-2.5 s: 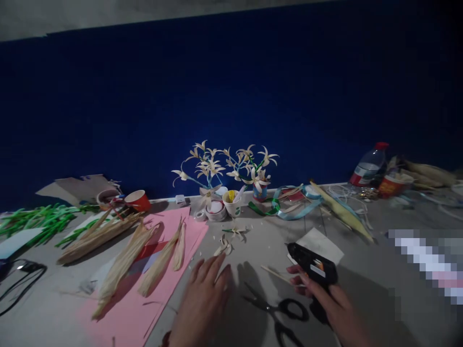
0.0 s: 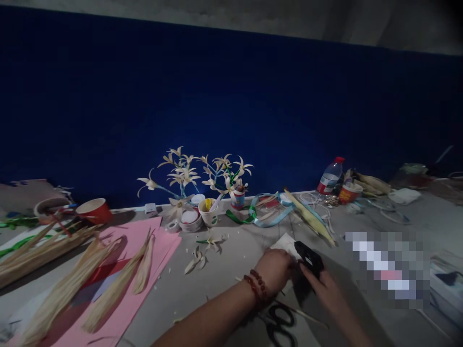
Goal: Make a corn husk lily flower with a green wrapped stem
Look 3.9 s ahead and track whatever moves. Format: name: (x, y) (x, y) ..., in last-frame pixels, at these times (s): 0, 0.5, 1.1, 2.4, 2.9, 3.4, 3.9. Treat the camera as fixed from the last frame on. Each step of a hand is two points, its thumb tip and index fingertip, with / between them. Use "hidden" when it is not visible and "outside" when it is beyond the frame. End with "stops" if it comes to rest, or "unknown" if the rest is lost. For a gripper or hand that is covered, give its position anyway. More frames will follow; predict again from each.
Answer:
white paper square: (287, 251) (285, 250) (287, 258) (286, 254) (282, 263) (280, 259) (308, 261)
left hand: (295, 275)/(294, 268) (296, 280)/(296, 269) (264, 259)/(268, 265) (289, 275)/(288, 274) (263, 253)/(264, 257) (276, 283)/(278, 283) (253, 262)/(258, 268)

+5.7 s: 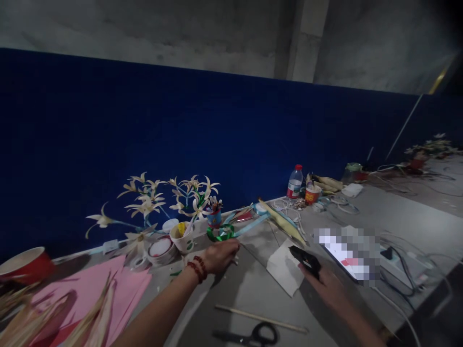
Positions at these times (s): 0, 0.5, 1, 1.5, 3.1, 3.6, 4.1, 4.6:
black hot glue gun: (307, 261) (312, 262) (302, 271) (299, 294) stops
thin floral wires: (252, 253) hidden hidden hidden hidden hidden (267, 230) (265, 244)
left hand: (241, 255)/(244, 247) (244, 274)/(251, 269) (253, 269)/(255, 263) (257, 262)/(260, 253) (241, 263)/(244, 265) (262, 256)/(263, 250) unknown
right hand: (303, 265)/(301, 265) (306, 268)/(306, 276) (310, 285)/(300, 266) (299, 268)/(294, 261) (262, 227)/(262, 222) (254, 228)/(253, 227) (255, 230)/(253, 228) (280, 249)/(276, 246)

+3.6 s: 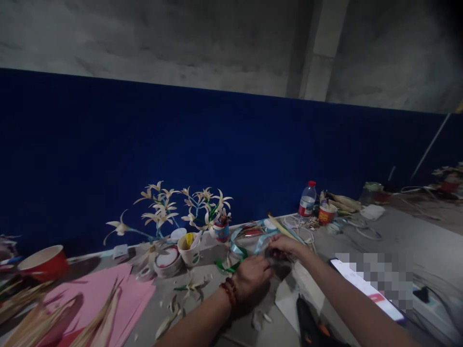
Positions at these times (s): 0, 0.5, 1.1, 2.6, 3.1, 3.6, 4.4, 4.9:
light blue ribbon: (253, 244) (255, 243) (256, 243) (249, 261) stops
thin floral wires: hidden (277, 250) (274, 265) (253, 278) (256, 269) (277, 267) (275, 260) (274, 231)
right hand: (263, 246)/(262, 245) (264, 249)/(262, 246) (291, 273)/(287, 269) (249, 247)/(247, 247) (253, 243)/(250, 243) (285, 225)/(284, 234) (281, 227)/(278, 235) (267, 220)/(267, 218)

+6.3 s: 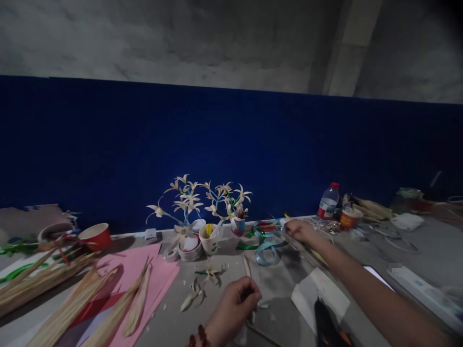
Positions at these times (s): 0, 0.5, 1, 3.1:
left hand: (260, 296)/(258, 300) (260, 290)/(256, 295) (252, 277)/(252, 282) outside
right hand: (279, 218)/(278, 215) (266, 221)/(264, 219) (263, 314)/(260, 305) (281, 322)/(257, 324)

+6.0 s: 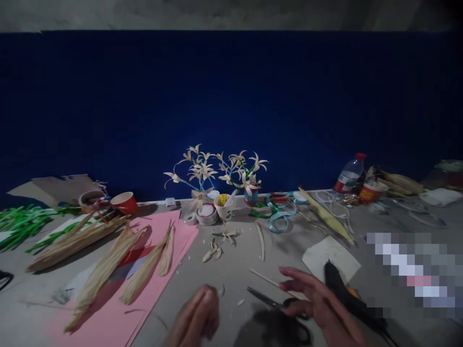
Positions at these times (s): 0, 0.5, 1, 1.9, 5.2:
right hand: (311, 287)/(286, 273) (296, 294)/(288, 288) outside/(225, 285) (285, 273)/(291, 289) (256, 313)/(245, 297)

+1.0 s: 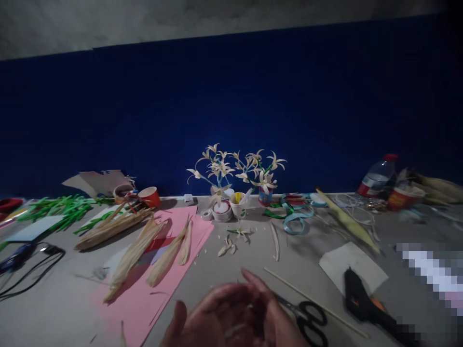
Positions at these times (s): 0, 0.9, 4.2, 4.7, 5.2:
small curved corn husk petal piece: hidden hidden (235, 289) (260, 295) (265, 298)
left hand: (183, 287)/(244, 284) (189, 282)/(244, 261) (223, 289)/(227, 296) (235, 281)/(241, 273) (259, 290)/(262, 299)
right hand: outside/(242, 278) (304, 273)/(310, 290) (271, 310)/(261, 293) (270, 306)/(262, 304) (280, 303)/(274, 292)

